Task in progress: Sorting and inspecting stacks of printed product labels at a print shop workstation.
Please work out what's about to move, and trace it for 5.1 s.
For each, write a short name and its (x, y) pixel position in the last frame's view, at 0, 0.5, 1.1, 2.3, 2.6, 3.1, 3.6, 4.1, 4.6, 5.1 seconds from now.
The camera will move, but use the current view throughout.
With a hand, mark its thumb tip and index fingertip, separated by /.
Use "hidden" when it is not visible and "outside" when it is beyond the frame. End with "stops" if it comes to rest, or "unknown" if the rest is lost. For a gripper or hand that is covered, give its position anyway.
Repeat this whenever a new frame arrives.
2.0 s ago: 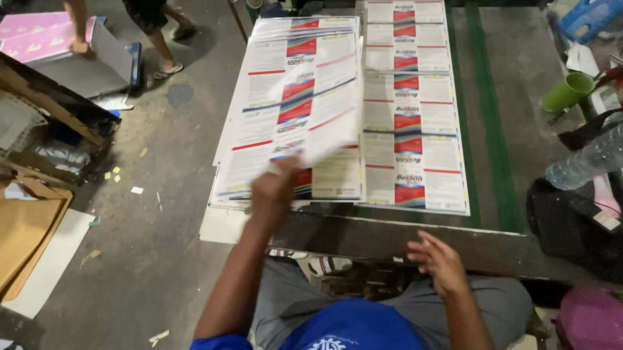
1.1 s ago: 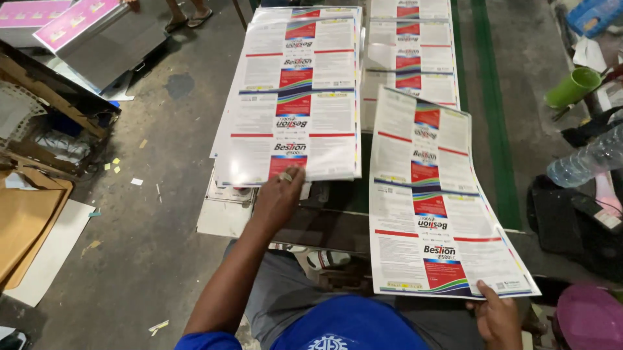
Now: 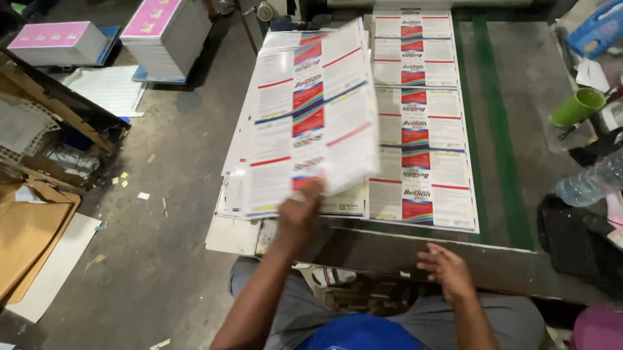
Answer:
printed label sheet: (310, 107) (380, 157) (428, 206) (425, 122) (425, 122) hidden hidden hidden hidden hidden
printed label sheet: hidden (284, 121) (297, 115) (359, 154) (415, 197) (420, 217) (413, 186) (422, 150) (422, 150) hidden
printed label sheet: hidden hidden hidden (251, 130) (251, 130) (311, 132) (319, 134) (344, 163) (408, 195) (422, 225)
printed label sheet: hidden hidden hidden hidden hidden hidden hidden (262, 108) (262, 108) (309, 116)
left hand: (317, 198)/(320, 183) (358, 232)/(355, 212) (304, 192)/(302, 190) (379, 258)/(382, 231) (305, 225)/(301, 200) (303, 198)/(301, 194) (303, 202)/(302, 197) (378, 266)/(381, 250) (315, 210)/(299, 175) (305, 186)/(303, 182)
right hand: (437, 250)/(429, 246) (447, 247)/(447, 237) (474, 295)/(469, 292) (433, 246)/(428, 240) (479, 297)/(479, 286) (466, 312)/(465, 307) (450, 261)/(447, 257) (400, 268)/(397, 251) (477, 296)/(478, 285) (474, 321)/(475, 315)

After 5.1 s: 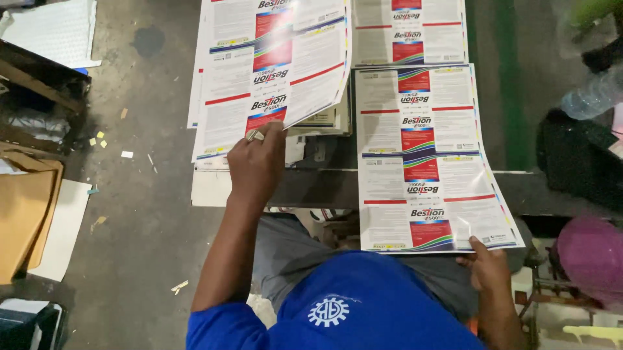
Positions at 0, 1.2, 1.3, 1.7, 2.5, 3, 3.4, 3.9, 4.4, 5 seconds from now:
printed label sheet: (421, 156) (420, 53) (420, 53) (420, 53) hidden hidden hidden hidden hidden hidden
printed label sheet: (273, 41) (348, 115) (367, 116) (424, 145) (411, 113) (426, 69) (426, 69) hidden hidden hidden
printed label sheet: hidden (219, 42) (219, 42) (219, 42) (285, 60) (325, 99) (388, 119) (425, 154) (409, 123) (418, 79)
printed label sheet: hidden hidden hidden hidden hidden (224, 38) (224, 38) (267, 37) (273, 75) (318, 106)
left hand: (283, 132)/(279, 127) (336, 165)/(329, 140) (302, 138)/(290, 119) (291, 147)/(279, 125) (302, 154)/(299, 146) (388, 208)/(388, 188) (305, 139)/(290, 112) (282, 144)/(282, 130) (304, 168)/(305, 152) (379, 215)/(374, 187)
right hand: (473, 239)/(475, 233) (435, 196)/(433, 185) (452, 203)/(451, 192) (477, 232)/(479, 224) (448, 189)/(445, 185) (401, 196)/(395, 182) (466, 211)/(464, 202) (471, 240)/(472, 236) (448, 201)/(445, 195) (387, 209)/(382, 193)

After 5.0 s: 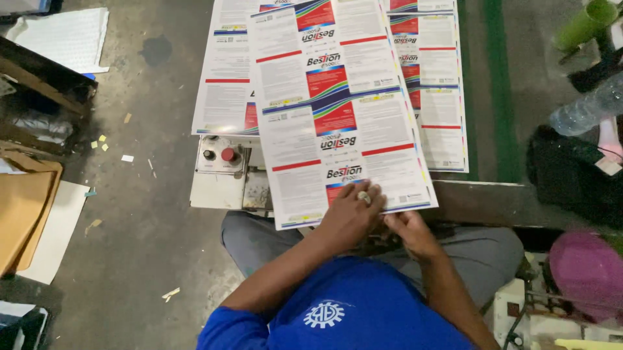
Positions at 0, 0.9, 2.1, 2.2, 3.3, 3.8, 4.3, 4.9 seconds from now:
printed label sheet: (331, 101) (421, 163) (423, 81) (423, 81) (423, 81) hidden hidden hidden
printed label sheet: (234, 39) (287, 54) (330, 101) (337, 104) (418, 160) (422, 150) (409, 73) outside
printed label sheet: hidden hidden (232, 60) (232, 60) (288, 55) (284, 60) (281, 61) (308, 42)
left hand: (381, 217)/(377, 191) (291, 141)/(294, 125) (387, 217)/(385, 194) (382, 215)/(378, 188) (297, 160)/(300, 149) (297, 159)/(299, 146) (292, 166)/(295, 154) (343, 171)/(353, 147)
right hand: (388, 215)/(384, 199) (462, 253)/(461, 247) (399, 207)/(393, 195) (413, 200)/(409, 191) (468, 248)/(467, 242) (474, 232)/(477, 224) (444, 138)/(442, 133) (401, 171)/(397, 156)

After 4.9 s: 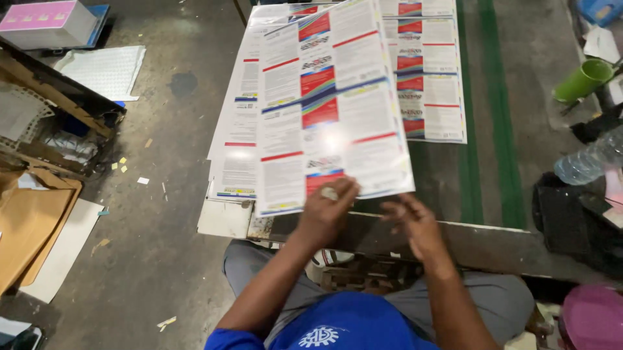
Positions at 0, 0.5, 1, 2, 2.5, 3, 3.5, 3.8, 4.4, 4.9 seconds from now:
printed label sheet: (319, 97) (420, 142) (414, 157) (408, 77) (408, 77) hidden hidden hidden hidden hidden
printed label sheet: (243, 100) (243, 100) (295, 98) (329, 126) (415, 159) (411, 153) (411, 107) (411, 107) (411, 107) hidden
printed label sheet: hidden hidden hidden (250, 100) (250, 100) (294, 99) (290, 96) (331, 130) (429, 179) (414, 154)
printed label sheet: hidden hidden hidden hidden hidden hidden hidden (249, 101) (249, 101) (297, 98)
left hand: (345, 205)/(356, 183) (339, 216)/(334, 189) (301, 188)/(301, 179) (374, 226)/(379, 205) (307, 203)/(305, 174) (296, 190)/(302, 181) (289, 190)/(294, 175) (375, 237)/(379, 217) (303, 197)/(300, 176) (303, 190)/(304, 180)
right hand: (402, 209)/(400, 193) (463, 241)/(465, 231) (452, 227)/(452, 222) (392, 211)/(384, 204) (468, 250)/(470, 242) (446, 217)/(448, 210) (431, 212)/(429, 204) (392, 229)/(382, 220) (480, 261)/(484, 251) (447, 216)/(450, 210)

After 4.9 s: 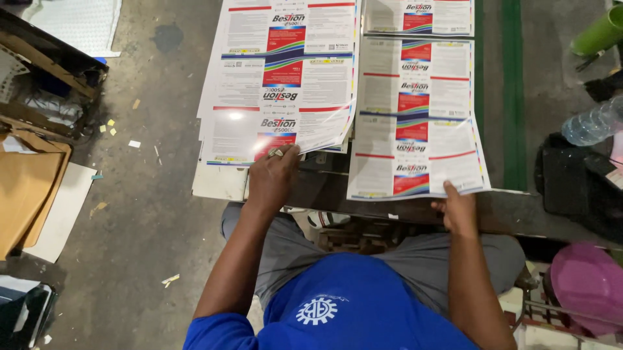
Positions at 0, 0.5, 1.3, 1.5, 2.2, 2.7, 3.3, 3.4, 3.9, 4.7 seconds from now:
printed label sheet: (413, 117) (411, 77) (411, 77) hidden hidden hidden hidden hidden hidden hidden
printed label sheet: (284, 56) (303, 83) (435, 135) (422, 151) (414, 105) (413, 15) (413, 15) (413, 15) hidden hidden
printed label sheet: hidden (219, 52) (219, 52) (282, 50) (285, 65) (327, 96) (422, 137) (429, 148) (413, 128) (430, 68)
printed label sheet: hidden hidden hidden hidden hidden (280, 33) (280, 33) (280, 33) (290, 54) (343, 108)
left hand: (296, 159)/(297, 148) (347, 189)/(349, 172) (306, 161)/(297, 133) (294, 154)/(296, 141) (300, 161)/(302, 150) (384, 216)/(380, 195) (313, 156)/(297, 125) (303, 149)/(298, 128) (306, 153)/(304, 148) (382, 212)/(381, 191)
right hand: (446, 181)/(449, 175) (412, 199)/(409, 187) (488, 232)/(491, 224) (476, 232)/(477, 228) (449, 172)/(444, 171) (391, 203)/(385, 190) (473, 230)/(473, 225) (477, 237)/(476, 233) (446, 202)/(442, 201) (416, 203)/(414, 191)

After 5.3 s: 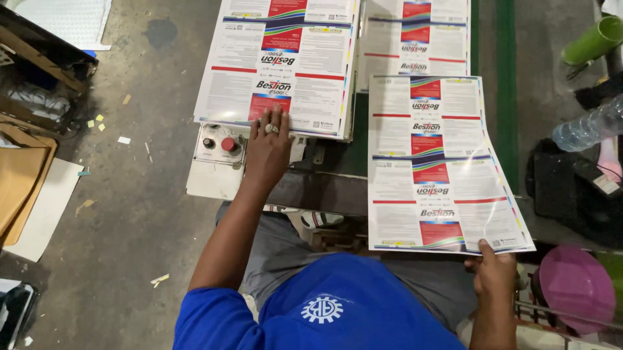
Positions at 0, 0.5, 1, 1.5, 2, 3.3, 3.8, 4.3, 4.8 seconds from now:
printed label sheet: (428, 159) (410, 140) (413, 102) (413, 102) (413, 102) hidden hidden hidden hidden
printed label sheet: (284, 24) (293, 44) (303, 63) (345, 112) (434, 145) (423, 66) (423, 66) (423, 66) hidden
printed label sheet: hidden hidden (225, 31) (225, 31) (225, 31) (320, 86) (369, 113) (430, 143) (412, 143)
printed label sheet: hidden hidden hidden hidden hidden (237, 26) (237, 26) (237, 26) (285, 39)
left hand: (293, 138)/(284, 112) (295, 144)/(295, 139) (323, 180)/(323, 164) (386, 212)/(383, 202) (305, 141)/(286, 107) (357, 199)/(357, 186) (349, 180)/(349, 163) (299, 140)/(284, 110) (294, 141)/(293, 134)
right hand: (481, 241)/(485, 233) (445, 219)/(444, 215) (440, 212)/(443, 201) (416, 206)/(413, 197) (474, 240)/(472, 235) (397, 210)/(392, 197) (439, 214)/(434, 208) (475, 247)/(473, 241) (447, 231)/(445, 226)

